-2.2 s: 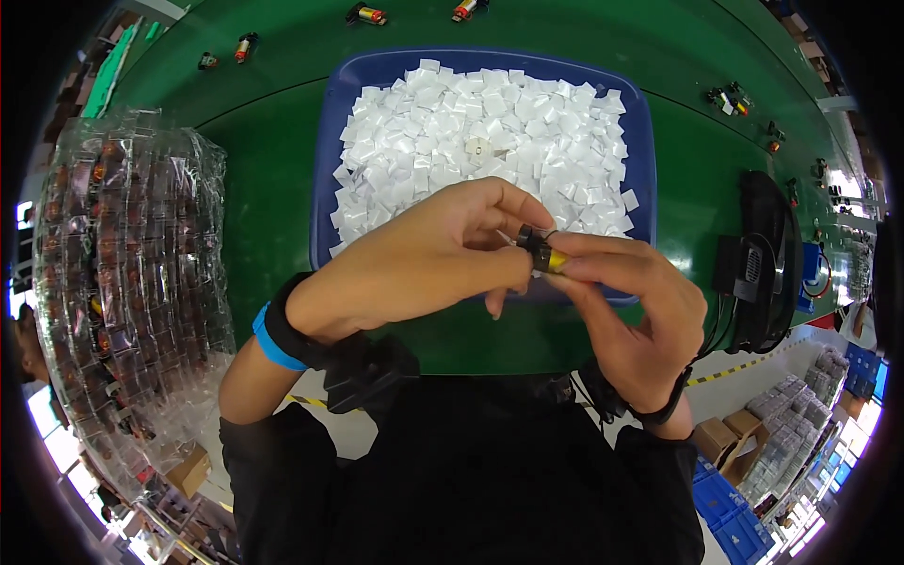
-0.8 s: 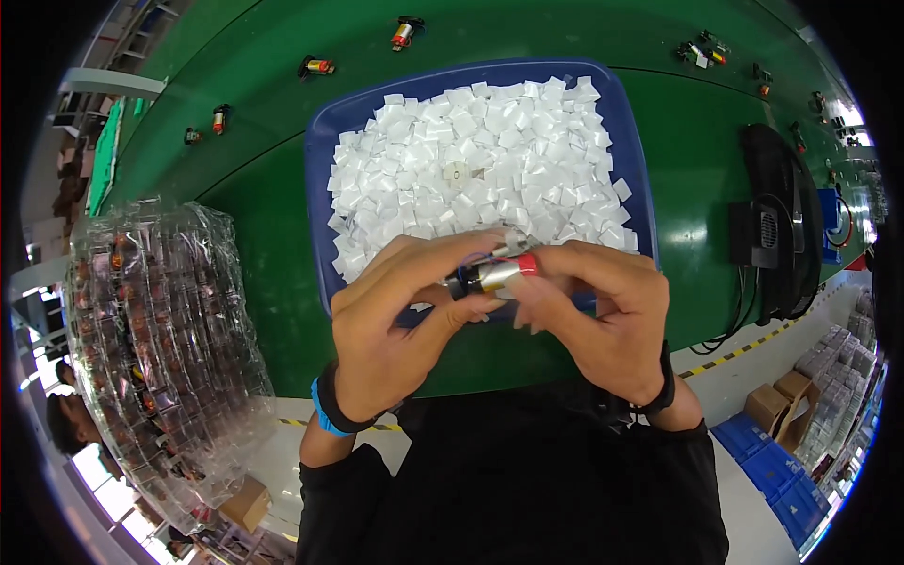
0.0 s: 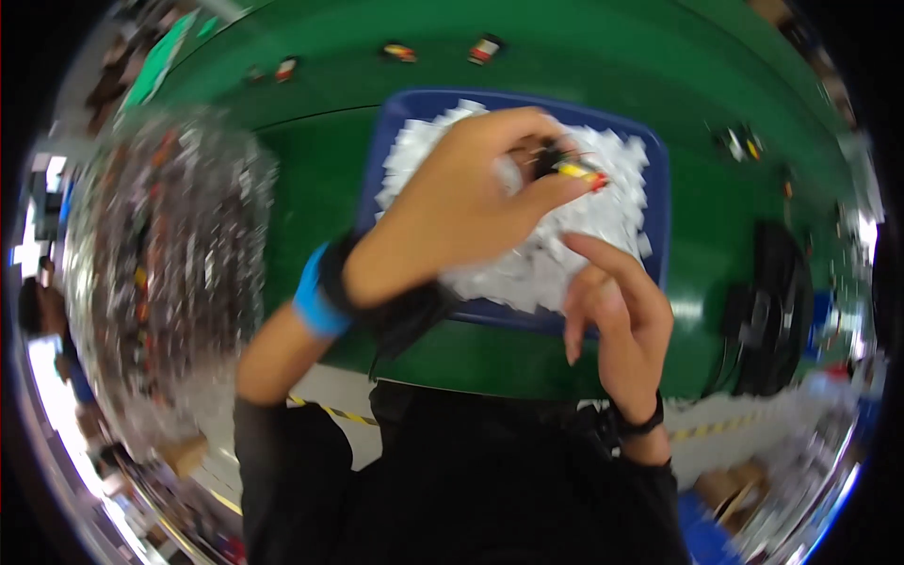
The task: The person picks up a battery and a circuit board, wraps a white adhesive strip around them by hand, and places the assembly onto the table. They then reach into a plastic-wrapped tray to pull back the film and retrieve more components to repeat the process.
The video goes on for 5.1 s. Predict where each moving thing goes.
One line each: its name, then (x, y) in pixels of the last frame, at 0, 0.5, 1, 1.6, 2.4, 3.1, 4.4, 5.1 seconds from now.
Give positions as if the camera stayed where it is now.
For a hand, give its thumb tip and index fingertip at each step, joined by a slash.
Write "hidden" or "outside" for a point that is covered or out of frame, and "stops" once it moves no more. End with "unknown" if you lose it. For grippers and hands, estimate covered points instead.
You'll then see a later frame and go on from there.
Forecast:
battery and circuit board assembly: (568, 167) (496, 110) (422, 65) stops
clear plastic wrapping film: (169, 275) (169, 275) (169, 275) (130, 322) (114, 383) (110, 381) (96, 350) (89, 336)
left hand: (581, 196)/(570, 174) (565, 44)/(534, 11) (193, 447)/(182, 457) (193, 417)/(182, 431) (196, 426)/(179, 439) (202, 415)/(178, 412) (200, 400)/(183, 395) (188, 397)/(179, 388)
right hand: (586, 284)/(571, 246) (579, 356)/(557, 339) outside outside outside (171, 400)/(121, 414) (192, 406)/(133, 391) (170, 405)/(119, 406)

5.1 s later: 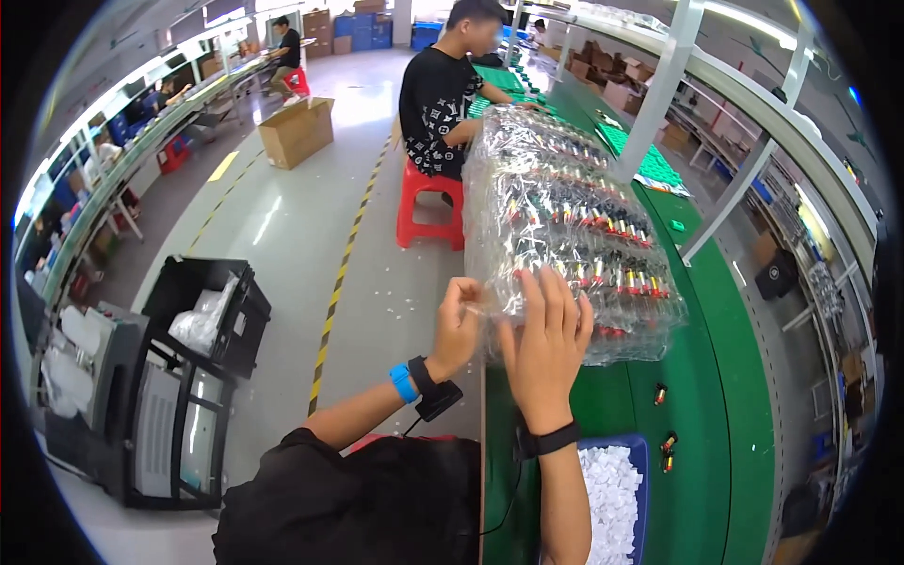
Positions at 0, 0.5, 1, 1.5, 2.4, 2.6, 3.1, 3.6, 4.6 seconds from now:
clear plastic wrapping film: (565, 233) (571, 235) (572, 225) (583, 222) (566, 224) (559, 236) (553, 228) (540, 233) (542, 240)
left hand: (476, 299)/(485, 292) (475, 291)/(484, 271) (472, 290)/(481, 289) (468, 316)/(459, 316) (421, 346)/(400, 357) (365, 328)/(358, 338) (468, 330)/(455, 331) (480, 342)/(461, 335) (480, 310)/(465, 302)
right hand: (513, 319)/(531, 273) (515, 323)/(536, 277) (499, 332)/(522, 282) (513, 332)/(523, 293) (504, 332)/(517, 308) (518, 328)/(533, 306) (490, 359)/(497, 355) (491, 332)/(494, 343) (462, 363)/(483, 340)

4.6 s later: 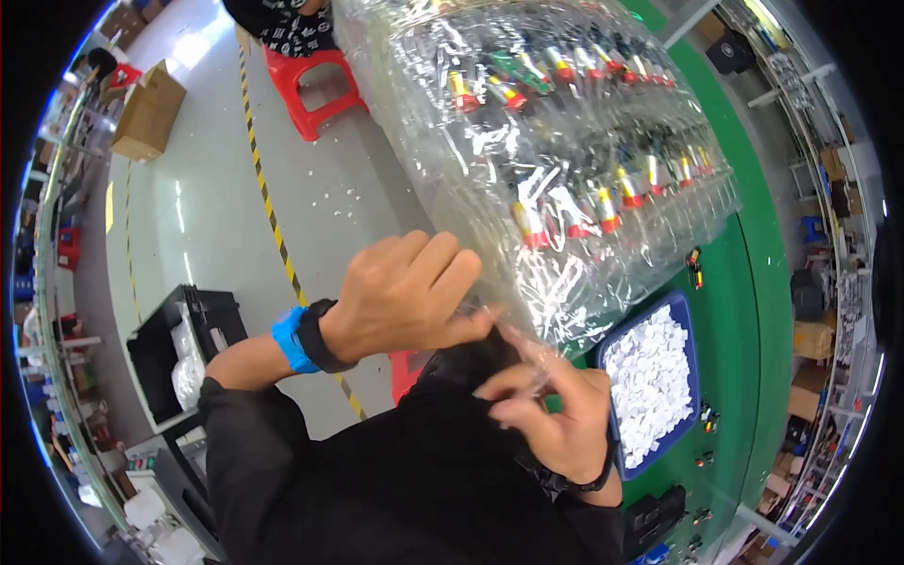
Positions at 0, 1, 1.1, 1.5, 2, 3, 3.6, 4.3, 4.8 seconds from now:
clear plastic wrapping film: (544, 148) (519, 125) (520, 118) (521, 102) (525, 90) (537, 85) (498, 84) (531, 114) (531, 114)
left hand: (470, 276)/(446, 283) (429, 285)/(416, 277) (427, 281)/(412, 265) (391, 75)/(380, 57) (392, 79)/(387, 83) outside (324, 115)/(322, 111) (393, 287)/(398, 288) (582, 385)/(580, 384)
right hand: (494, 391)/(502, 337) (453, 305)/(454, 270) (456, 304)/(459, 268) (421, 335)/(477, 258) (430, 377)/(455, 292) (453, 366)/(469, 291) (451, 355)/(475, 261) (529, 403)/(527, 373) (575, 423)/(578, 417)

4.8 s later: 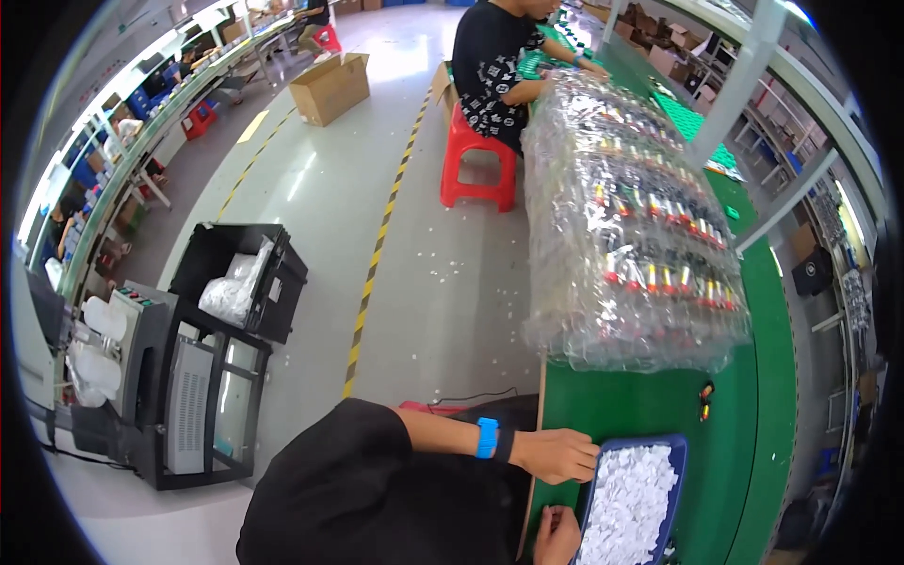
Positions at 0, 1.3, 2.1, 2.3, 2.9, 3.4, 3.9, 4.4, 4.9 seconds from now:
battery and circuit board assembly: (677, 544) (677, 544) (677, 544) (677, 544) (663, 531) (683, 531) (628, 504) (602, 511) (617, 516)
left hand: (573, 476)/(573, 472) (577, 484)/(591, 488) (572, 487)/(587, 488) (570, 469)/(585, 480) (575, 466)/(584, 480) (576, 469)/(588, 482) (624, 499)/(622, 497) (611, 515)/(613, 508) (627, 516)/(625, 511)
right hand: (549, 512)/(553, 511) (538, 514)/(538, 525) (537, 518)/(536, 522) (603, 521)/(609, 516) (665, 533)/(673, 535) (683, 534)/(692, 538) (621, 525)/(645, 522) (604, 531)/(614, 529) (629, 525)/(629, 517)

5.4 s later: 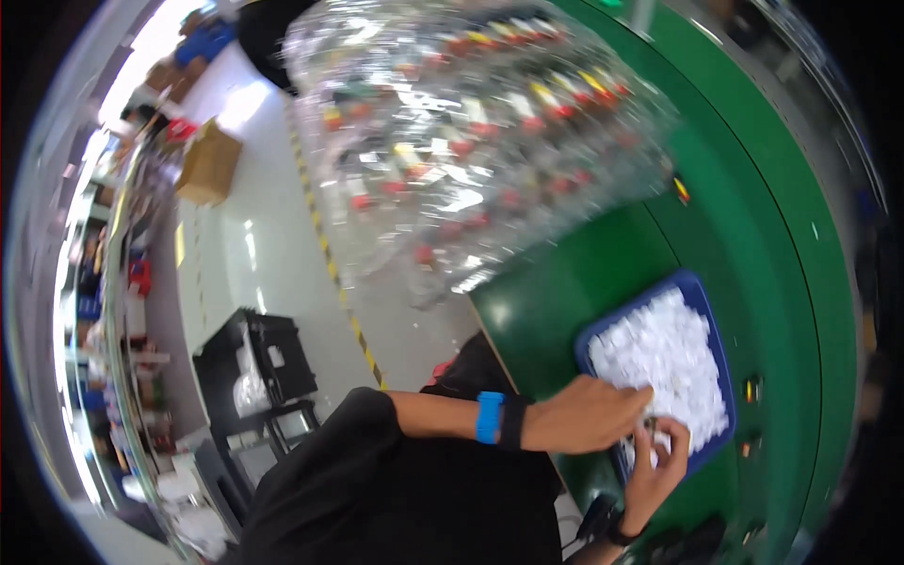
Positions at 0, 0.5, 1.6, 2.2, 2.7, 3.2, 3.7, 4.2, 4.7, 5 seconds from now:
battery and circuit board assembly: (650, 422) (643, 431) (641, 427) (641, 425) (634, 422) (628, 427) (637, 425) (602, 409) (730, 289) (730, 282)
left hand: (632, 419)/(628, 406) (616, 437)/(632, 420) (610, 438)/(633, 422) (611, 430)/(633, 405) (610, 431)/(629, 402) (611, 433)/(633, 410) (618, 428)/(622, 416) (645, 405)/(641, 390) (617, 356)/(619, 347) (615, 354)/(617, 350)
right hand: (641, 431)/(655, 427) (628, 450)/(652, 442) (633, 453)/(645, 443) (620, 454)/(655, 450) (631, 441)/(641, 431) (629, 441)/(641, 429) (622, 445)/(637, 425) (653, 414)/(660, 392) (741, 298)/(746, 294) (759, 330)/(776, 324)

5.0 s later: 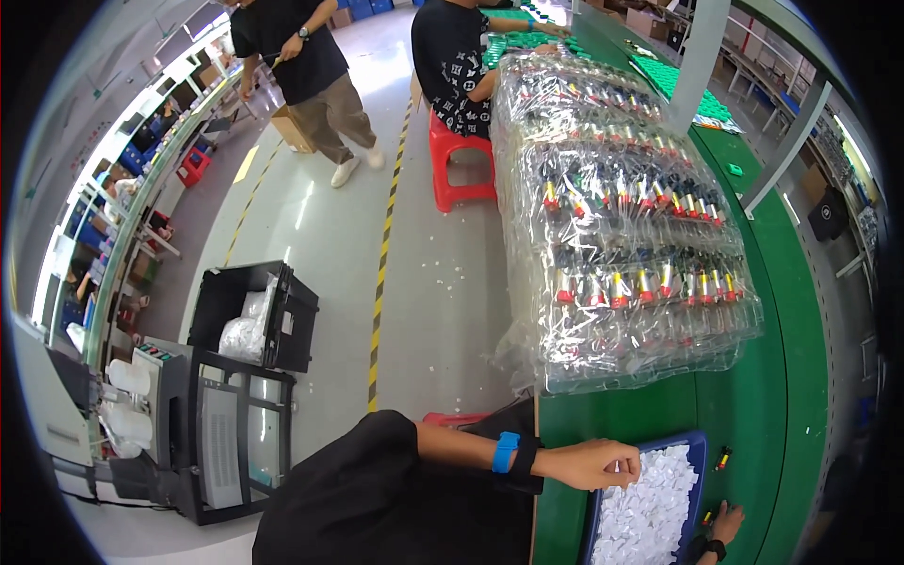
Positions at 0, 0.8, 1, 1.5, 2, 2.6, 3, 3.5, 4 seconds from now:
battery and circuit board assembly: hidden (667, 542) (653, 562) (655, 555) (649, 564) (643, 564) (643, 564) (647, 548) (648, 542)
left hand: (630, 480)/(630, 478) (654, 517)/(651, 523) (640, 547)/(636, 550) (632, 542)/(630, 540) (625, 508)/(645, 499) (619, 518)/(621, 512) (621, 516)/(625, 512) (626, 500)/(623, 500) (628, 497)/(634, 492)
right hand: (723, 507)/(739, 507) (660, 546)/(684, 542) (634, 564)/(660, 559) (619, 559)/(626, 553) (626, 559)/(620, 558) (610, 552)/(617, 553) (623, 554)/(622, 552) (612, 543)/(622, 547) (613, 544)/(624, 546)

